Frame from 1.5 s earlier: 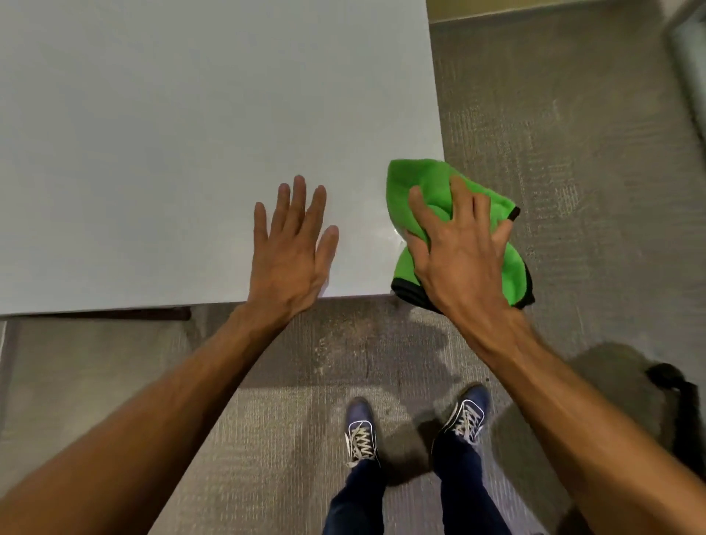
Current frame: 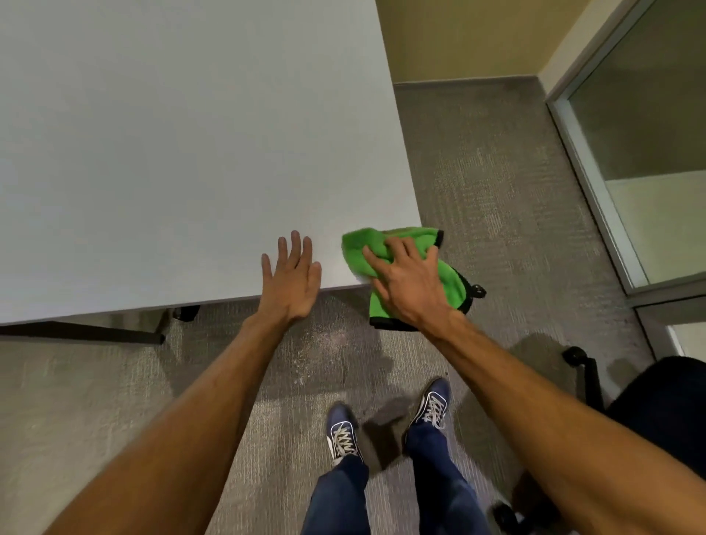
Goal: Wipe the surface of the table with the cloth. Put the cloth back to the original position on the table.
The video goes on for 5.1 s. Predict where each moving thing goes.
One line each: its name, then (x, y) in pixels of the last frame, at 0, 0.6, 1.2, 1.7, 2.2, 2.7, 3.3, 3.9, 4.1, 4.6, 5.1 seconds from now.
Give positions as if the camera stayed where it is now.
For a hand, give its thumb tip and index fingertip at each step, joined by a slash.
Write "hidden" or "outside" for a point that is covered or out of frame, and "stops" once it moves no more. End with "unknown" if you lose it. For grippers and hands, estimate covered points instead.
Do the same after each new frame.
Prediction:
green cloth with black trim: (408, 276) (550, 276) (696, 175) (636, 92) outside outside outside outside outside outside outside
left hand: (314, 263)/(303, 238) (520, 310)/(511, 278) (668, 180)/(703, 145) (589, 73)/(604, 45) (561, 3)/outside outside outside outside outside outside outside
right hand: (372, 278)/(369, 245) (514, 256)/(530, 215) (682, 219)/(633, 218) (655, 139)/(650, 125) outside outside outside outside outside outside outside

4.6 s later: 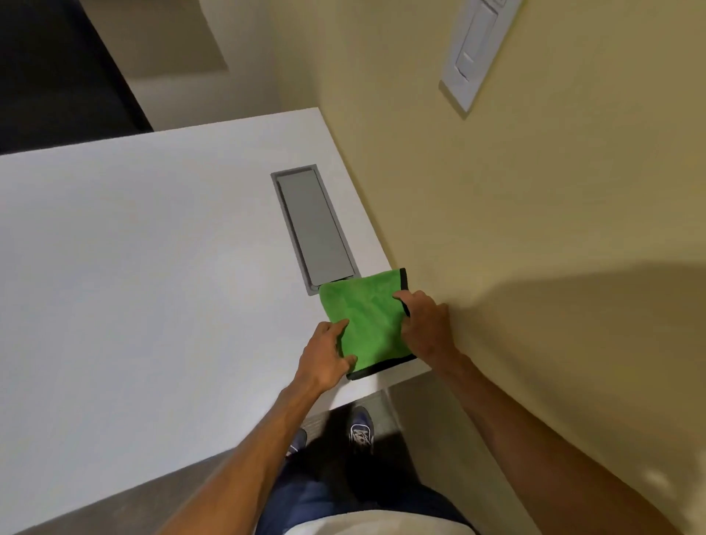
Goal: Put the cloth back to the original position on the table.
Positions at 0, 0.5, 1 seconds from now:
left hand: (356, 359)/(344, 319) (352, 368)/(333, 332) (357, 384)/(347, 343)
right hand: (414, 319)/(397, 295) (404, 323)/(392, 305) (390, 357)/(378, 326)

